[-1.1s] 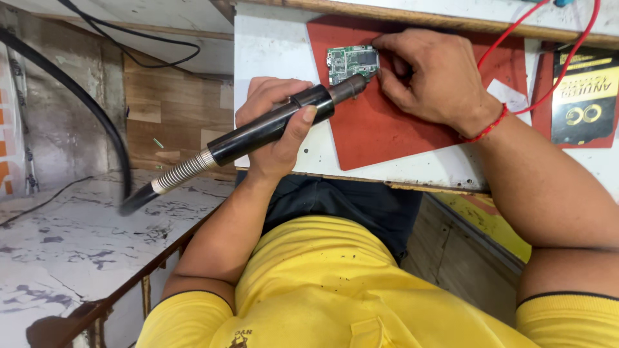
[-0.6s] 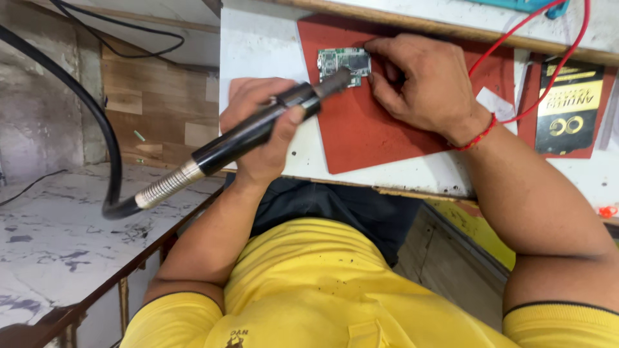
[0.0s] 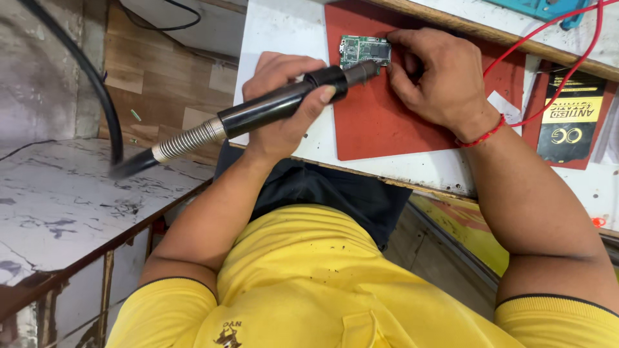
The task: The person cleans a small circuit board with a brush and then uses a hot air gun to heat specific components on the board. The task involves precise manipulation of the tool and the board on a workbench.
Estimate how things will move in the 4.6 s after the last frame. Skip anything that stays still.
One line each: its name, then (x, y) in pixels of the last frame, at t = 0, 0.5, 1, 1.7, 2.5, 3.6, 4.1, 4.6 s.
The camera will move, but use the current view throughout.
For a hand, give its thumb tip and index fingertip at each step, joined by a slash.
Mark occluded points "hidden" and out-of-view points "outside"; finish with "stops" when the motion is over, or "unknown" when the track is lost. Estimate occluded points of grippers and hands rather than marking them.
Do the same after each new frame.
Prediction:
black hot air gun: (273, 107) (268, 94) (258, 98) (262, 101) (259, 107) (263, 106) (254, 101) (258, 100)
left hand: (327, 89)/(313, 67) (330, 74)/(317, 57) (312, 76)/(302, 59) (319, 81)/(308, 63) (317, 82)/(302, 64) (320, 81)/(307, 64) (313, 77)/(303, 62) (322, 83)/(311, 65)
right hand: (397, 67)/(394, 45) (397, 63)/(395, 44) (397, 67)/(395, 46) (391, 66)/(388, 42) (387, 64)/(385, 44) stops

